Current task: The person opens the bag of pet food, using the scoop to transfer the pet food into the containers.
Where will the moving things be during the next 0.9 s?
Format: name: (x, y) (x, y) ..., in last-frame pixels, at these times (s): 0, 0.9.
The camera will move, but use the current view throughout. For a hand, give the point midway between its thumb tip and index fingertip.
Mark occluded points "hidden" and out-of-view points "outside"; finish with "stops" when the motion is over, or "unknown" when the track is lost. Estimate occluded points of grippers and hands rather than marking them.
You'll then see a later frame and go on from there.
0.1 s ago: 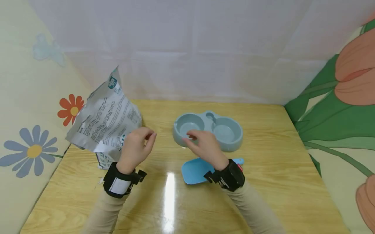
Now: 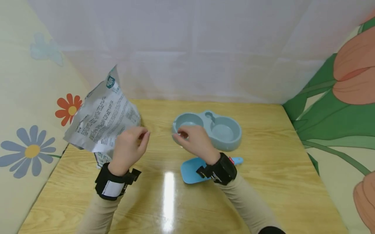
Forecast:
left hand: (156, 134) (129, 129)
right hand: (182, 136) (143, 131)

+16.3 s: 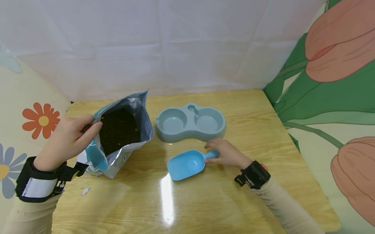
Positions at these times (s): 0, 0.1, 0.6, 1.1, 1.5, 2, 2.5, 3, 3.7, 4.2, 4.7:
blue plastic scoop: (192, 163) (192, 163) (192, 163) (193, 161) (193, 159) (195, 152) (197, 147) (198, 140) (196, 135) (193, 132) hidden
right hand: (212, 156) (213, 158) (213, 160) (215, 163) (217, 161) (222, 155) (224, 151) (227, 144) (225, 139) (226, 133) unknown

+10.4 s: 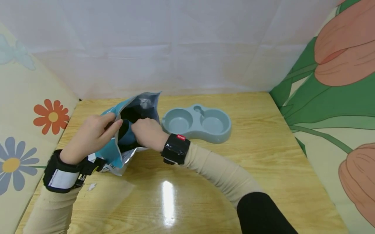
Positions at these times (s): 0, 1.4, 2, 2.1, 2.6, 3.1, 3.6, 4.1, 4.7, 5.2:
silver and blue pet food bag: (127, 133) (126, 134) (125, 134) (126, 134) (126, 134) (125, 135) (126, 135) (126, 135) (123, 135) (102, 139)
blue plastic scoop: (128, 135) (134, 126) (138, 125) (139, 125) (140, 125) (144, 123) (149, 121) (157, 121) (169, 122) (170, 122)
left hand: (124, 127) (121, 127) (121, 127) (121, 127) (121, 127) (121, 127) (121, 127) (121, 126) (119, 128) (96, 132)
right hand: (145, 134) (159, 133) (163, 131) (164, 132) (167, 130) (174, 128) (181, 128) (190, 129) (202, 131) (204, 131)

